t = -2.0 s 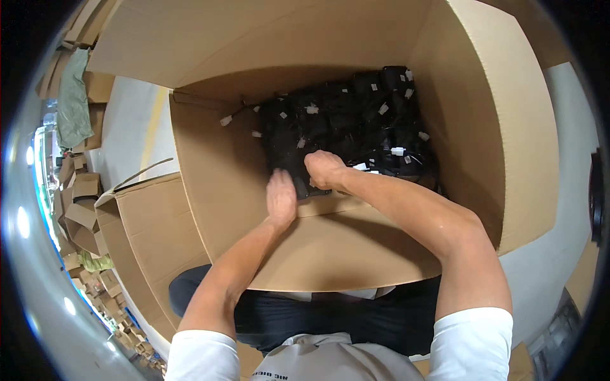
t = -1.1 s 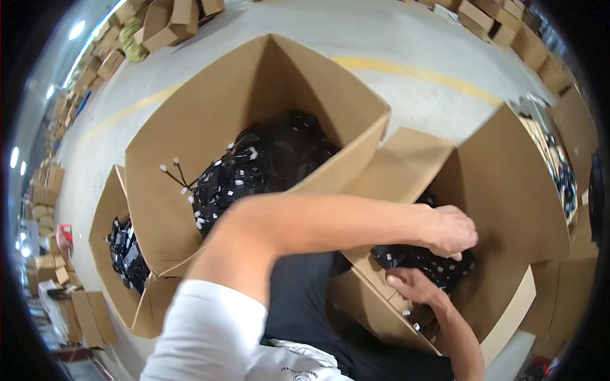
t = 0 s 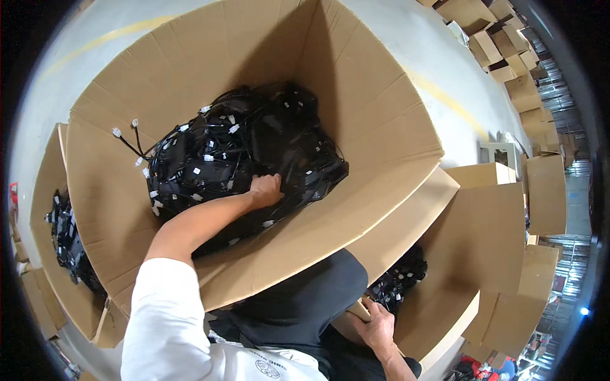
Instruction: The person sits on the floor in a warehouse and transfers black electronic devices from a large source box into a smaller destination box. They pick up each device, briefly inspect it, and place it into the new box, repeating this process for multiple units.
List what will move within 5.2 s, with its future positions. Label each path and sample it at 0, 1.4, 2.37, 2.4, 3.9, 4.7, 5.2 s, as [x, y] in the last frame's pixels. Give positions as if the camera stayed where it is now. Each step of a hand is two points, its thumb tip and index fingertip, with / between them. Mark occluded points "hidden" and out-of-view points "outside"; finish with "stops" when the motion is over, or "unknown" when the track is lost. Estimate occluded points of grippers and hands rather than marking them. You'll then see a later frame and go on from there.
black electronic device with cables: [276, 195] [309, 288] [383, 348] [375, 356] [384, 375] [375, 292] [355, 278]
black film-wrapped display device: hidden [426, 191] [420, 309] [412, 310] [393, 365] [370, 293] hidden
left hand: [285, 194]/[277, 183] [339, 283]/[324, 178] [340, 355]/[370, 375] [335, 361]/outside outside/[370, 346] [438, 279]/[468, 270] [429, 275]/[459, 263]
right hand: [351, 316]/[363, 301] [431, 205]/[412, 181] [418, 322]/[415, 299] [414, 321]/[409, 299] [414, 362]/[419, 347] [376, 303]/[386, 291] [349, 281]/[361, 268]

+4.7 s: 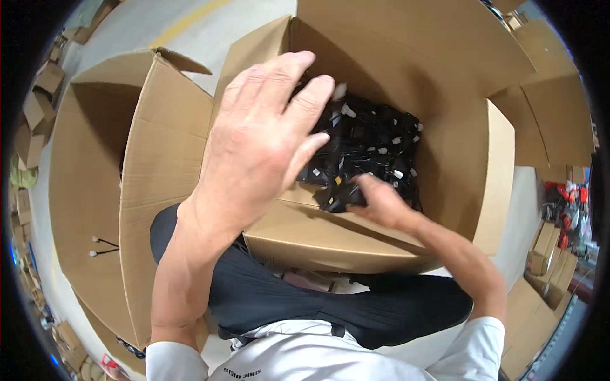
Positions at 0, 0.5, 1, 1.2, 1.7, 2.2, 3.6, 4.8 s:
black electronic device with cables: [341, 195] [321, 195] hidden hidden hidden hidden hidden hidden
pair of black cabled devices: hidden hidden hidden hidden hidden [169, 236] [205, 300] [324, 288]
left hand: [308, 136]/[330, 78] [279, 147]/[294, 89] [316, 147]/[310, 119] [354, 138]/[349, 125] [136, 200]/[130, 196] [166, 244]/[162, 246] [73, 263]/[107, 315] [305, 311]/[294, 262]
right hand: [353, 207]/[356, 184] [317, 201]/[317, 179] [304, 185]/[302, 187] [298, 176]/[296, 180] [281, 243]/[298, 217] [286, 243]/[294, 218] [230, 330]/[293, 299] [352, 297]/[368, 257]

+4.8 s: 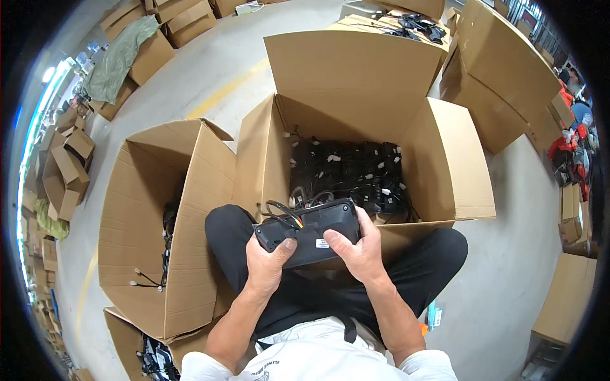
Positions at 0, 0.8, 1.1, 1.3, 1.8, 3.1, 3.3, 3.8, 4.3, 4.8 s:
pair of black cabled devices: [307, 233] [328, 169] [358, 224] [362, 227] [362, 214] hidden hidden hidden hidden hidden
pair of black cabled devices: hidden hidden hidden hidden hidden [111, 212] [93, 228] [239, 237] [219, 215] [289, 218]
left hand: [292, 240]/[289, 227] [294, 118]/[288, 122] [299, 133]/[282, 124] [297, 139]/[281, 127] [317, 144]/[309, 143] [115, 219]/[112, 225] [106, 203]/[98, 199] [243, 225]/[219, 199] [246, 211]/[238, 189] [306, 230]/[302, 204]
right hand: [325, 234]/[336, 212] [350, 179]/[357, 172] [369, 218]/[370, 226] [365, 226]/[368, 227] [364, 211]/[369, 204] [277, 207]/[274, 188] [147, 212]/[128, 163] [216, 80]/[260, 105] [340, 62]/[375, 84] [343, 141]/[332, 175]

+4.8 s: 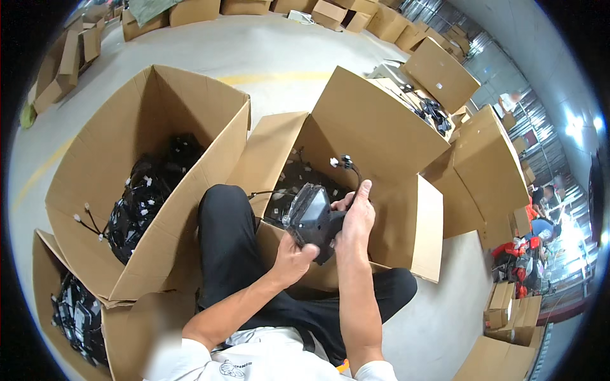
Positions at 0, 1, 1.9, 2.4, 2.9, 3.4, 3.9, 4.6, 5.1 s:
pair of black cabled devices: [313, 221] [321, 257] [349, 261] [348, 259] [348, 259] [348, 259] [348, 259] [348, 259] hidden
pair of black cabled devices: hidden hidden hidden hidden hidden hidden [155, 195] [151, 154] [260, 175]
left hand: [317, 236]/[318, 215] [288, 263]/[280, 249] [338, 259]/[332, 264] [336, 265]/[328, 257] [310, 181]/[301, 170] [347, 149]/[338, 139] [160, 177]/[152, 185] [156, 98]/[151, 119] [413, 67]/[380, 66]
right hand: [369, 182]/[349, 202] [312, 280]/[329, 259] [432, 275]/[428, 280] [426, 273]/[424, 275] [418, 271]/[417, 269] [384, 244]/[387, 241] [368, 245]/[371, 244] [329, 233]/[331, 229] [259, 84]/[267, 72]

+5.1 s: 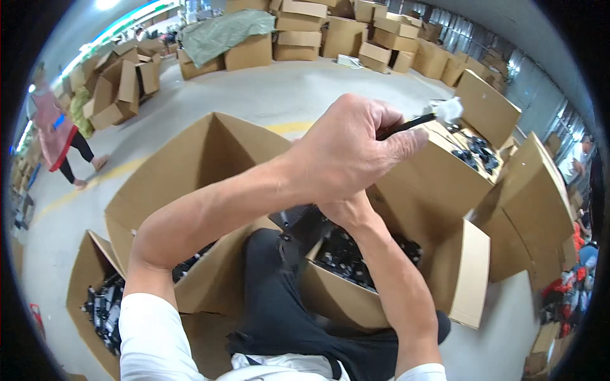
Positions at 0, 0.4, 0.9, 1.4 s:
pair of black cabled devices: [300, 227] [401, 283] [386, 310] [376, 309]
left hand: [414, 134]/[392, 133] [378, 306]/[391, 230] [336, 334]/[369, 306] [331, 273]/[367, 292]
right hand: [301, 152]/[308, 139] [453, 212]/[426, 253] [424, 219]/[415, 252] [412, 235]/[401, 273]

